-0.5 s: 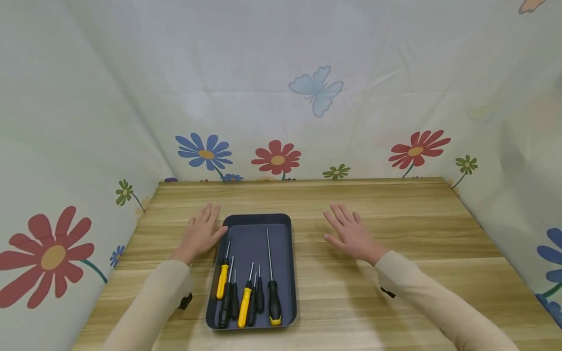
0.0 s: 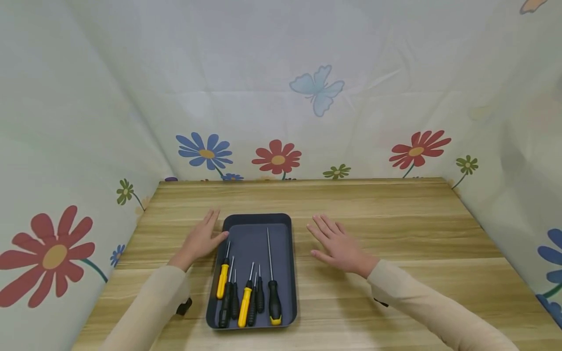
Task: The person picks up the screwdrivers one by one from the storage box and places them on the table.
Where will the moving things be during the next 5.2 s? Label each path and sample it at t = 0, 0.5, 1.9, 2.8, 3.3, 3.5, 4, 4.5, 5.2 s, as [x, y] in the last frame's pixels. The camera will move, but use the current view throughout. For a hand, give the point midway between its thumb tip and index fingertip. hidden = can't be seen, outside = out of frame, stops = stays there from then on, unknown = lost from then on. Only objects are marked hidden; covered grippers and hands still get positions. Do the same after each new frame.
long screwdriver with black and yellow handle: [273, 287] [273, 287] [273, 287] [272, 287] [272, 287] [272, 288] [272, 288] [272, 286] [269, 267]
left hand: [220, 219] [219, 227] [220, 240] stops
right hand: [304, 236] [291, 250] [270, 282] [266, 283] [265, 285] [265, 288] [265, 287] [264, 287] [264, 265]

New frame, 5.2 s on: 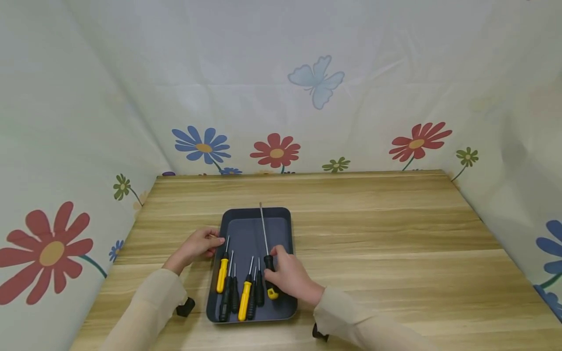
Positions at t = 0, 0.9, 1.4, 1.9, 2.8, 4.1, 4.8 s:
long screwdriver with black and yellow handle: [269, 261] [290, 237] [304, 229] [313, 226] [312, 235] stops
right hand: [263, 260] [284, 237] [297, 231] [306, 229] [305, 237] stops

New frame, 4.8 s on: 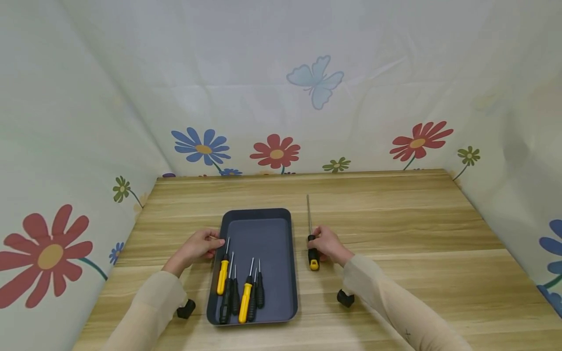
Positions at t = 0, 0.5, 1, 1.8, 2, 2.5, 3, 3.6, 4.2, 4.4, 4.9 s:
right hand: [304, 240] [309, 239] [312, 236] [289, 245] [281, 250] [263, 263] [253, 275] stops

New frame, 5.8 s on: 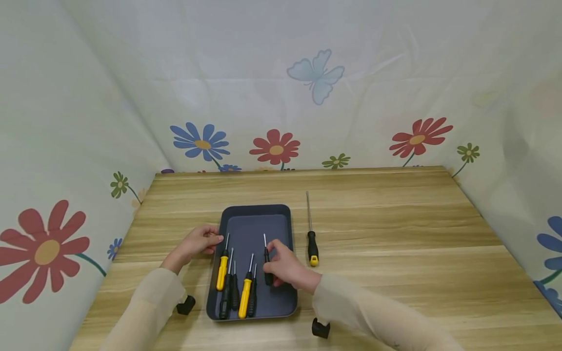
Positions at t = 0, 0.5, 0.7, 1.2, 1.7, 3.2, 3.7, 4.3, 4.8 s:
small black screwdriver: [267, 262] [282, 248] [288, 243] [305, 232] [315, 228] [323, 244] stops
right hand: [261, 259] [275, 244] [282, 240] [298, 227] [309, 225] [316, 240] stops

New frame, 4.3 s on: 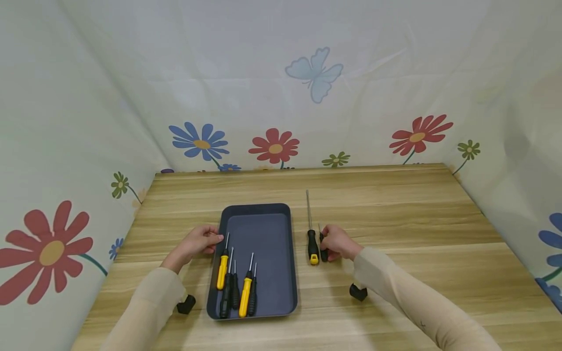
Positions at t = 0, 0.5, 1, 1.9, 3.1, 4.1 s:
right hand: [314, 240] [314, 240] [317, 238] [317, 223] [276, 247] [249, 276]

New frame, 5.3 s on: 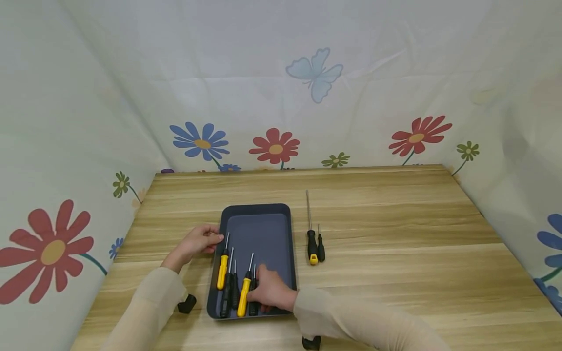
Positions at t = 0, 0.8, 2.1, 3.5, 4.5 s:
small black screwdriver: [254, 292] [255, 293] [254, 290] [259, 279] [276, 251]
right hand: [246, 286] [247, 289] [247, 290] [254, 281] [272, 255]

